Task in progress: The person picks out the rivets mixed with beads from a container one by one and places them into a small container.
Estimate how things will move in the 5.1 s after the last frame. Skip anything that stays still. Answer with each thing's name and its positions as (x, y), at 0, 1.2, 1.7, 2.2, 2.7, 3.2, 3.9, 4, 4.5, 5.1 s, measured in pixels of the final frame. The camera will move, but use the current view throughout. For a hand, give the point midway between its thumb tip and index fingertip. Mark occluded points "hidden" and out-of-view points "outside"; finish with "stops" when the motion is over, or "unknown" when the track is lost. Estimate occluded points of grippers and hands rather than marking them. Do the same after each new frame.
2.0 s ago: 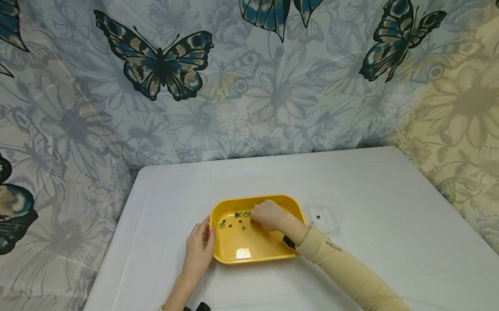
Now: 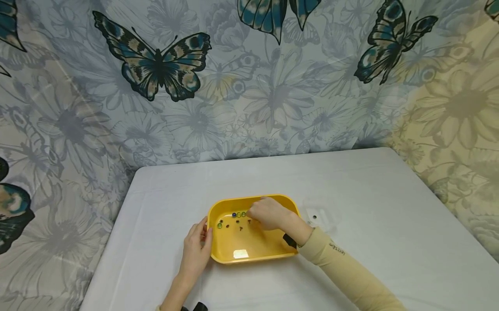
right hand: (261, 220) (264, 214) (265, 212) (269, 210) (274, 206) (281, 204) (290, 203) (291, 203) (298, 203) (310, 204)

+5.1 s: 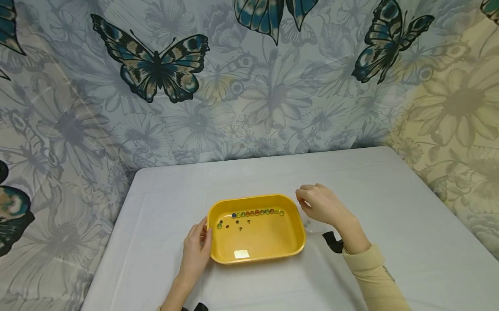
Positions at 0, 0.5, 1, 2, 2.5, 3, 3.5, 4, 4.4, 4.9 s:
right hand: (309, 204) (315, 206) (319, 209) (322, 209) (318, 206) (312, 204) (305, 201) (295, 201) (288, 202) (281, 205)

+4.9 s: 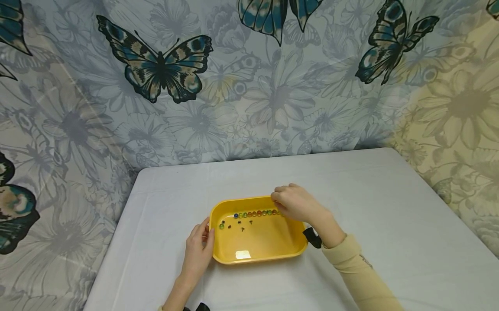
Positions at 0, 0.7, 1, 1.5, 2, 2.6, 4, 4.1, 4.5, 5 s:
right hand: (284, 206) (278, 206) (276, 207) (273, 209) (272, 210) (270, 213) stops

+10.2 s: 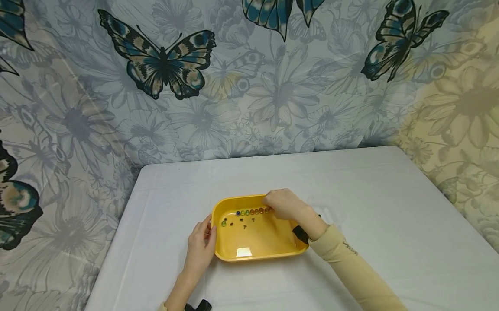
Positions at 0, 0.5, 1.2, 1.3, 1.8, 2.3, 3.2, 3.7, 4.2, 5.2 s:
small dark metal rivet: hidden hidden (280, 202) (281, 202) (290, 200) (303, 200) (313, 202) (318, 207) (315, 215) (315, 215)
right hand: (276, 208) (280, 207) (291, 204) (292, 204) (301, 202) (313, 202) (324, 206) (330, 210) (329, 208) (315, 203)

